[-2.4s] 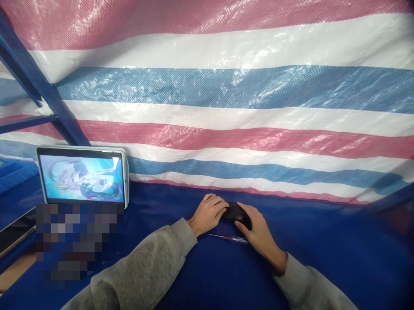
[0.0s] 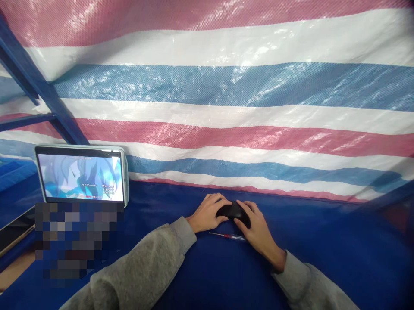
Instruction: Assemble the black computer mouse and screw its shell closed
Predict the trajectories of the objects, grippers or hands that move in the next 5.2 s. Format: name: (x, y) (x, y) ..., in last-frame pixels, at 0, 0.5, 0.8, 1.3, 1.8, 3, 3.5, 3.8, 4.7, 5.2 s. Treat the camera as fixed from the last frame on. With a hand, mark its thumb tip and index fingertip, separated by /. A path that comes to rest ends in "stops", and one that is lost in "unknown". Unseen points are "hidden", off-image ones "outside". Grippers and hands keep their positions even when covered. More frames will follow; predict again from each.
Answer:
small screwdriver with clear and red handle: (230, 236) (230, 236) (230, 236) (240, 230) (250, 196) stops
right hand: (238, 219)/(236, 201) (240, 212)/(239, 203) (250, 208)/(250, 216) (248, 228)/(246, 233) (250, 190)/(250, 197) (252, 189)/(244, 188) (251, 185)/(244, 185) (252, 189)/(240, 183) (250, 190)/(242, 187) (253, 188)/(243, 184)

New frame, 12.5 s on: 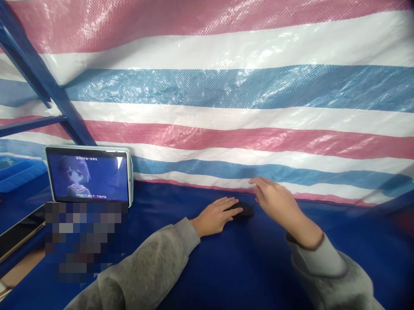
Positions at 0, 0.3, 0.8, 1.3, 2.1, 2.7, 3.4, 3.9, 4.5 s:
black mouse top shell: (243, 209) (243, 209) (243, 209) (238, 209) (234, 208) (236, 214) (237, 200) (236, 199) (238, 194)
green and brown circuit board: hidden hidden hidden hidden hidden hidden (234, 215) (234, 215) (238, 205)
small screwdriver with clear and red handle: (257, 199) (257, 198) (259, 197) (247, 219) (232, 241) stops
left hand: (232, 218)/(244, 209) (232, 218)/(243, 210) (232, 218)/(243, 209) (228, 217)/(240, 204) (228, 203)/(233, 199) (233, 227)/(236, 202) (227, 203)/(228, 188) (227, 215)/(230, 208) (232, 207)/(234, 199)
right hand: (258, 187)/(250, 183) (258, 187)/(249, 182) (263, 189)/(251, 180) (258, 213)/(242, 208) (243, 217)/(237, 207) (238, 221)/(238, 207) (249, 205)/(246, 194) (247, 206)/(244, 196) (242, 213)/(242, 198)

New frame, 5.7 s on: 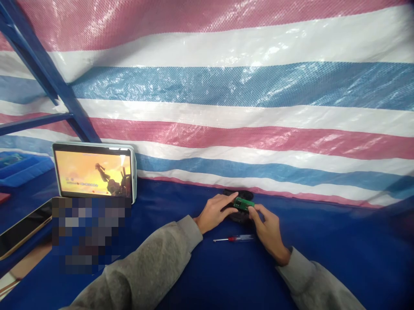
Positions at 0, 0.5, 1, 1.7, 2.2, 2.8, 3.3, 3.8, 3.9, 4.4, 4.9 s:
green and brown circuit board: (243, 204) (243, 203) (242, 202) (241, 202) (242, 201) (243, 203) (243, 204) (239, 206) (238, 209) (237, 212) (236, 214)
left hand: (237, 211)/(239, 193) (237, 208)/(237, 194) (237, 207)/(236, 194) (237, 206)/(236, 192) (236, 206)/(237, 192) (237, 209)/(238, 194) (238, 210)/(239, 195) (235, 208)/(236, 200) (234, 210)/(235, 204) (233, 212)/(234, 207) (231, 213)/(232, 208)
right hand: (251, 208)/(250, 217) (249, 208)/(246, 214) (248, 209)/(250, 195) (248, 209)/(249, 197) (248, 209)/(249, 197) (250, 209)/(251, 220) (247, 209)/(248, 198) (251, 208)/(252, 197) (255, 207)/(254, 197) (255, 206)/(250, 199) (251, 206)/(248, 198)

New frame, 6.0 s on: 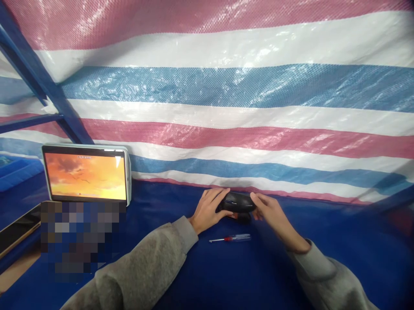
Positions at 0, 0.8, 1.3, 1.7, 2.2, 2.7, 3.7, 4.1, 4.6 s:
black mouse top shell: (237, 202) (233, 211) (232, 212) (233, 212) (233, 205) (232, 209) hidden hidden hidden
black mouse base: (239, 217) hidden hidden hidden hidden hidden (223, 207) stops
small screwdriver with clear and red handle: (230, 239) (230, 239) (230, 239) (230, 239) (230, 239) (230, 239) (226, 217) (232, 215) (233, 211)
left hand: (234, 215)/(231, 190) (233, 226)/(232, 188) (232, 225)/(233, 192) (233, 225)/(234, 193) (230, 208)/(232, 192) (234, 217)/(234, 202) (216, 189)/(222, 194) stops
right hand: (252, 193)/(251, 208) (240, 219)/(231, 204) (237, 220)/(229, 204) (241, 221)/(231, 203) (241, 207)/(238, 199) (242, 213)/(251, 222) (232, 212)/(231, 215) (239, 209)/(237, 212) (239, 207)/(238, 211)

